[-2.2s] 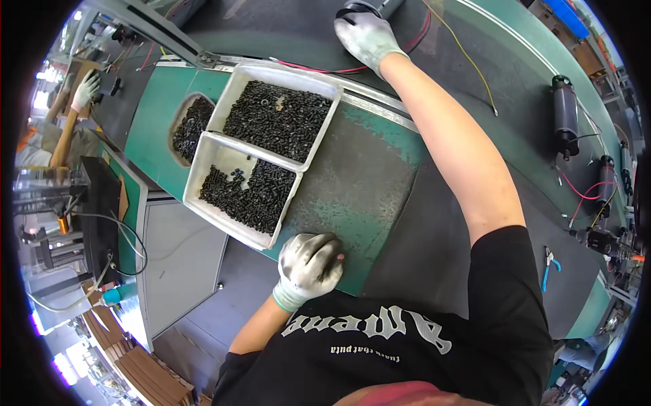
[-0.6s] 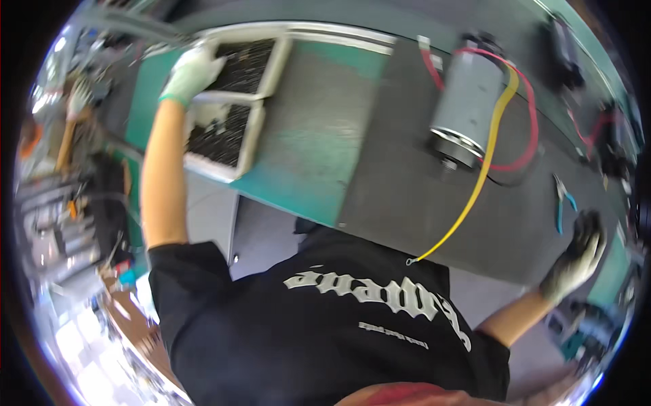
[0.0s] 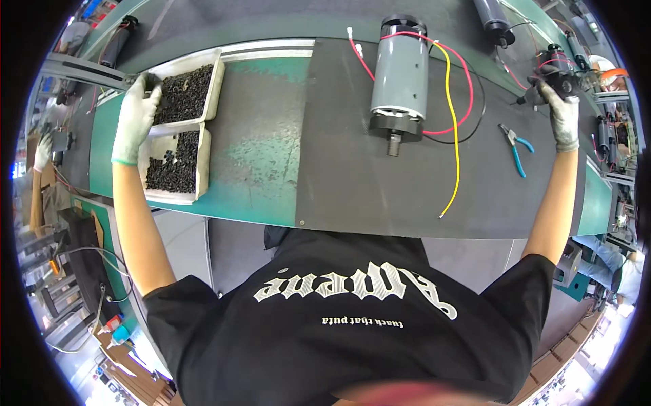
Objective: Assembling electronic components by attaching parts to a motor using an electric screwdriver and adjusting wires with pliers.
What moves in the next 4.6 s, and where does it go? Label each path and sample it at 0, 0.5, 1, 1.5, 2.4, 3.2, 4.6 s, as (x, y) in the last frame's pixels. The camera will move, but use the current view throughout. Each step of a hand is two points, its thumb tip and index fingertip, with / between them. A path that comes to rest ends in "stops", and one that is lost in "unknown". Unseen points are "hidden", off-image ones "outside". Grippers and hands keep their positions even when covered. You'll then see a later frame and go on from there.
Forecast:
gray cylindrical motor with fan and wires: (401, 77) (401, 77) (401, 77) (401, 77) (413, 101) (413, 78) (415, 82)
black and gray electric screwdriver: (554, 87) (536, 110) (486, 160) (473, 177) (436, 132) (502, 160) (487, 190)
left hand: (160, 86)/(157, 79) (385, 124)/(411, 118) (392, 145)/(408, 149) (416, 174)/(425, 208) (401, 143)/(421, 156) (414, 154)/(402, 153) (391, 149)/(397, 195)

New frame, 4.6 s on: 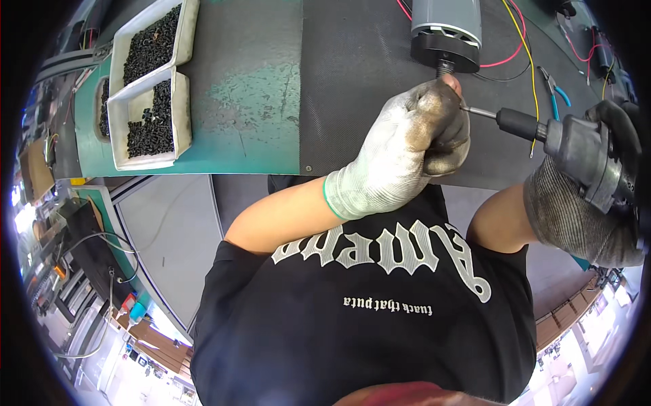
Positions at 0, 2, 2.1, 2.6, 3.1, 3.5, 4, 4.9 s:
blue-handled pliers: (551, 87) (551, 87) (551, 87) (550, 83) (556, 95) (562, 95) (571, 104) (615, 86)
left hand: (430, 70)/(434, 134) (133, 104)/(133, 98) (95, 132)/(92, 127) (99, 123)/(95, 121) (95, 118)/(92, 113) (91, 115)/(95, 113) (83, 117)/(80, 113) outside

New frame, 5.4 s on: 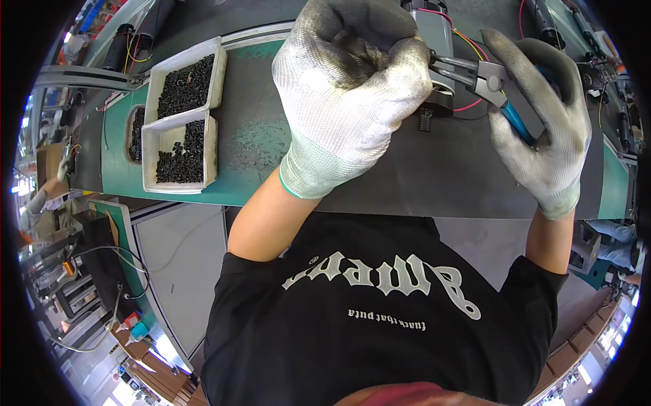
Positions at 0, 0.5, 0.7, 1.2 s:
gray cylindrical motor with fan and wires: (435, 47) (435, 47) (429, 55) (487, 74)
blue-handled pliers: (495, 88) (522, 42) (490, 36) (600, 145)
left hand: (415, 54)/(390, 26) (441, 19)/outside (443, 5)/(404, 5) (519, 128)/(508, 16)
right hand: (504, 108)/(500, 43) (513, 54)/(506, 26) (495, 51)/(486, 46) (579, 194)/(569, 136)

